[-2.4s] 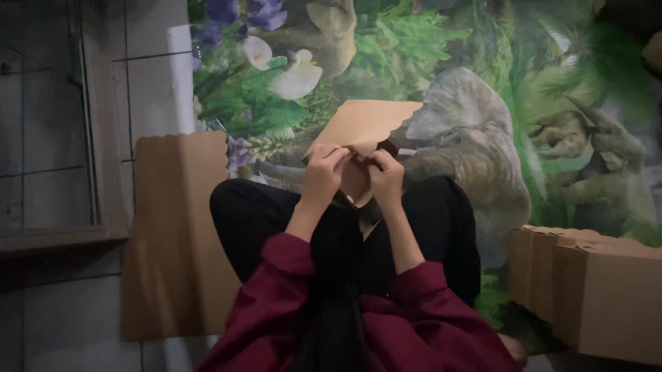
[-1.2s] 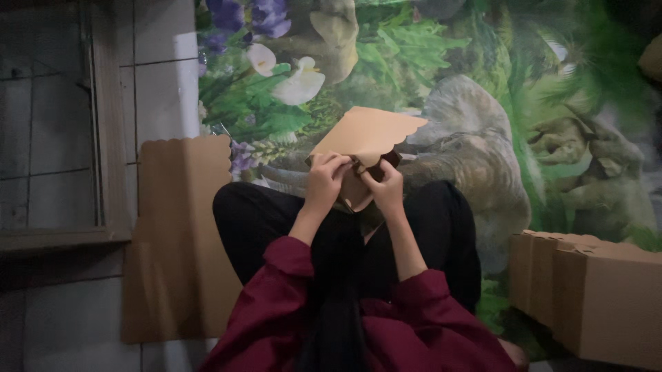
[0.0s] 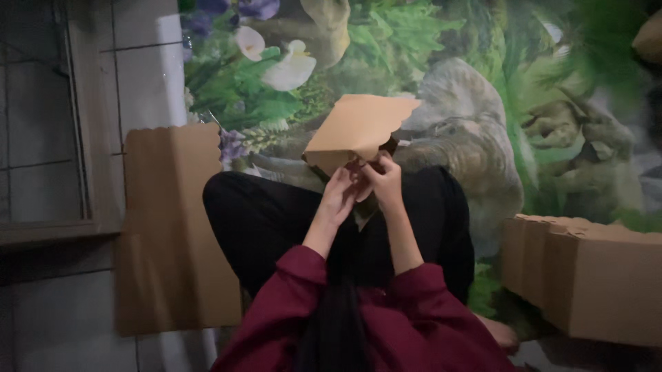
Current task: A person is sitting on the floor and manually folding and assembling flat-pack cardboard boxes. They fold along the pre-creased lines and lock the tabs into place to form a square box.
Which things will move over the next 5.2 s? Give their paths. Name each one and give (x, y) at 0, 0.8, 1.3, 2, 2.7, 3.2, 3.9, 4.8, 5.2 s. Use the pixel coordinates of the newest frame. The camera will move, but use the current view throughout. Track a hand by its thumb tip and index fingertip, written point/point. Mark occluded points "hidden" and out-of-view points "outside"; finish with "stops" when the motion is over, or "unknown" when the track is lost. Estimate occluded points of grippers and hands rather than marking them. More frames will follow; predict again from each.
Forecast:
brown cardboard box with scalloped lid: (357, 136) (361, 135) (362, 135) (359, 143) (360, 146) (363, 151) stops
left hand: (354, 167)/(353, 170) (356, 157)/(356, 153) (348, 162)/(340, 161) (367, 174)/(365, 181) (355, 185)/(338, 176) (360, 182)/(358, 179) (357, 182)/(356, 179) (342, 191)/(342, 189) (374, 213)/(371, 192)
right hand: (357, 164)/(362, 166) (368, 155)/(372, 150) (370, 155)/(375, 149) (369, 180)/(373, 175) (368, 183)/(375, 176) (370, 184)/(376, 182) (380, 185)/(375, 182) (366, 181)/(372, 185) (366, 184)/(376, 180)

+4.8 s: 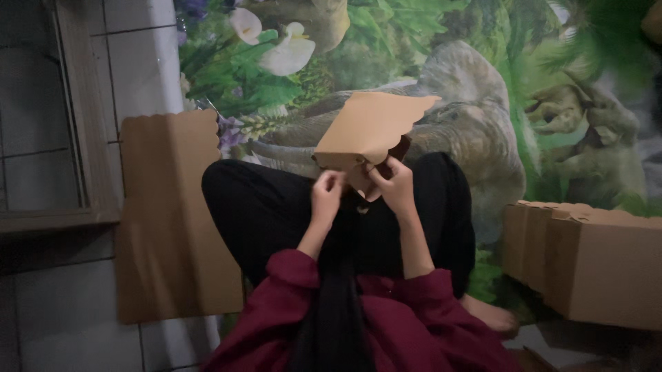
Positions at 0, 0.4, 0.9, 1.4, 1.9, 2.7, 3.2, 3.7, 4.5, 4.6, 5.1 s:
brown cardboard box with scalloped lid: (369, 136) (366, 135) (369, 135) (372, 136) (364, 137) (357, 130) (358, 135) (341, 136) (321, 137) stops
left hand: (342, 177)/(342, 175) (375, 198)/(371, 178) (358, 168)/(361, 165) (361, 176)/(359, 174) (343, 169)/(343, 177) (340, 146)/(343, 141) (344, 164)/(342, 162) (308, 161)/(305, 157) (337, 183)/(331, 171) (358, 186)/(342, 176) (346, 180)/(339, 175)
right hand: (367, 165)/(372, 170) (366, 169)/(376, 165) (361, 173)/(378, 173) (358, 178)/(374, 179) (348, 168)/(355, 161) (346, 153)/(347, 146) (343, 173)/(350, 162) (378, 194)/(385, 178) (352, 173)/(353, 168) (352, 170)/(353, 166) (346, 185)/(355, 165)

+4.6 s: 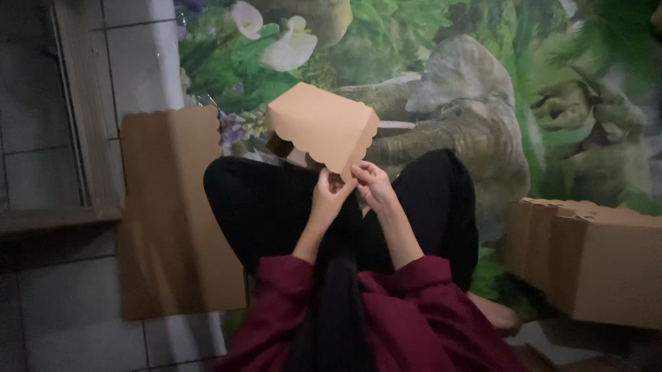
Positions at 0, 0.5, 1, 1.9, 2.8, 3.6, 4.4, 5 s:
left hand: (359, 182)/(343, 172) (347, 177)/(340, 171) (335, 180)/(329, 177) (330, 172)/(327, 165) (332, 178)/(329, 177) (337, 174)/(331, 175) (330, 178)/(326, 178) (328, 170)/(323, 168)
right hand: (353, 166)/(354, 161) (347, 181)/(356, 161) (355, 169)/(350, 169) (362, 160)/(356, 158) (335, 170)/(340, 166) (336, 170)/(341, 167) (333, 165)/(333, 167) (349, 169)/(361, 155)

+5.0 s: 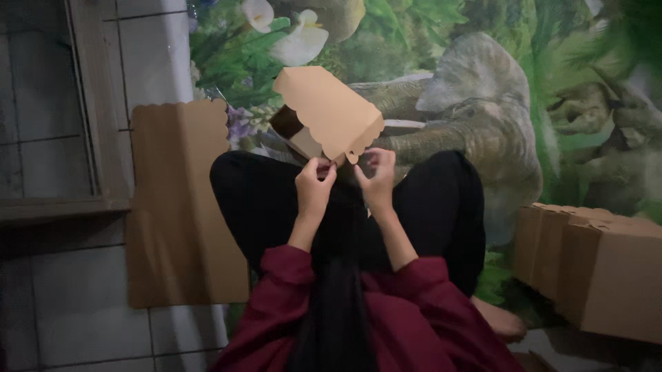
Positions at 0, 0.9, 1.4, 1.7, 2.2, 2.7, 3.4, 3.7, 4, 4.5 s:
left hand: (335, 167)/(330, 165) (337, 165)/(334, 164) (345, 173)/(339, 169) (351, 166)/(346, 164) (349, 164)/(342, 162) (343, 169)/(335, 168) (330, 163)/(326, 166) (328, 162)/(323, 163) (334, 162)/(329, 163) (348, 163)/(342, 161)
right hand: (356, 166)/(368, 152) (355, 161)/(353, 160) (364, 158)/(360, 156) (351, 165)/(351, 162) (367, 159)/(359, 150) (365, 165)/(361, 154) (353, 152)/(360, 151) (354, 158)/(350, 150) (347, 159)/(348, 155) (365, 158)/(363, 153)

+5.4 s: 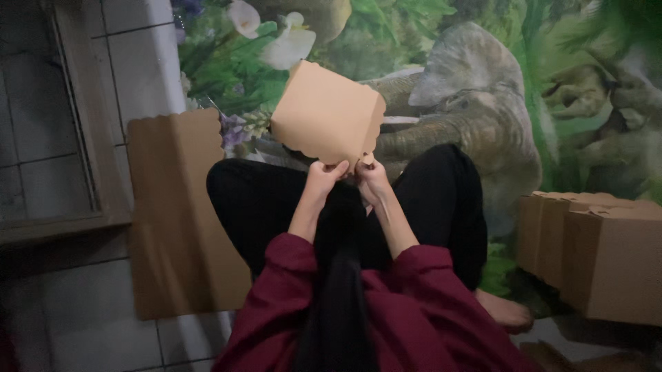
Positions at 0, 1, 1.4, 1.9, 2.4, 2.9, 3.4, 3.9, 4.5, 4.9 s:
brown cardboard box with scalloped lid: (327, 115) (331, 110) (331, 108) (327, 107) (318, 100) (313, 99) (316, 105) (317, 105) (319, 104) (322, 104)
left hand: (351, 161)/(347, 162) (352, 155)/(341, 159) (349, 150)/(338, 149) (350, 157)/(344, 161) (332, 148)/(328, 145) (339, 138)/(333, 131) (339, 144)/(333, 144) (337, 150)/(332, 146) stops
right hand: (349, 166)/(354, 156) (355, 151)/(356, 152) (356, 152)/(356, 144) (369, 155)/(380, 148) (359, 137)/(354, 140) (351, 137)/(352, 133) (348, 143)/(351, 141) (344, 147)/(345, 143) (341, 158)/(337, 152) (348, 149)/(348, 144)

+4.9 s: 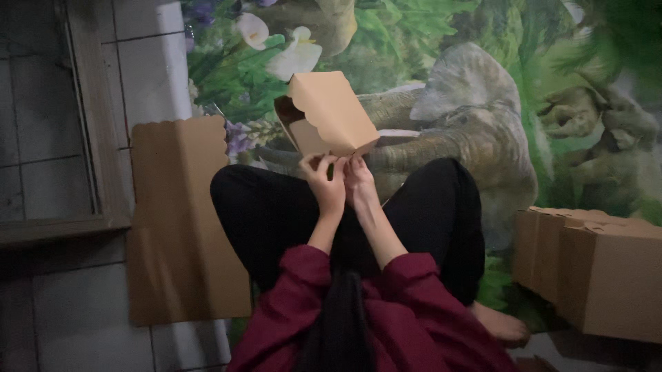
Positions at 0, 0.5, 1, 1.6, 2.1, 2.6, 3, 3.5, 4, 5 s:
brown cardboard box with scalloped lid: (328, 116) (327, 117) (326, 120) (328, 117) (329, 118) (329, 115) (359, 113) stops
left hand: (343, 158)/(334, 161) (341, 160)/(331, 167) (339, 167)/(331, 169) (332, 163)/(329, 165) (275, 156)/(270, 146) (270, 105)/(273, 105) (310, 148)/(315, 148) (336, 141)/(326, 142) (344, 149)/(332, 148) (341, 152)/(328, 155)
right hand: (351, 160)/(350, 155) (343, 160)/(348, 151) (337, 170)/(346, 162) (378, 182)/(377, 180) (382, 165)/(395, 153) (363, 161)/(385, 137) (401, 134)/(402, 118) (400, 127)/(413, 117) (405, 121)/(406, 115) (365, 155)/(354, 139)

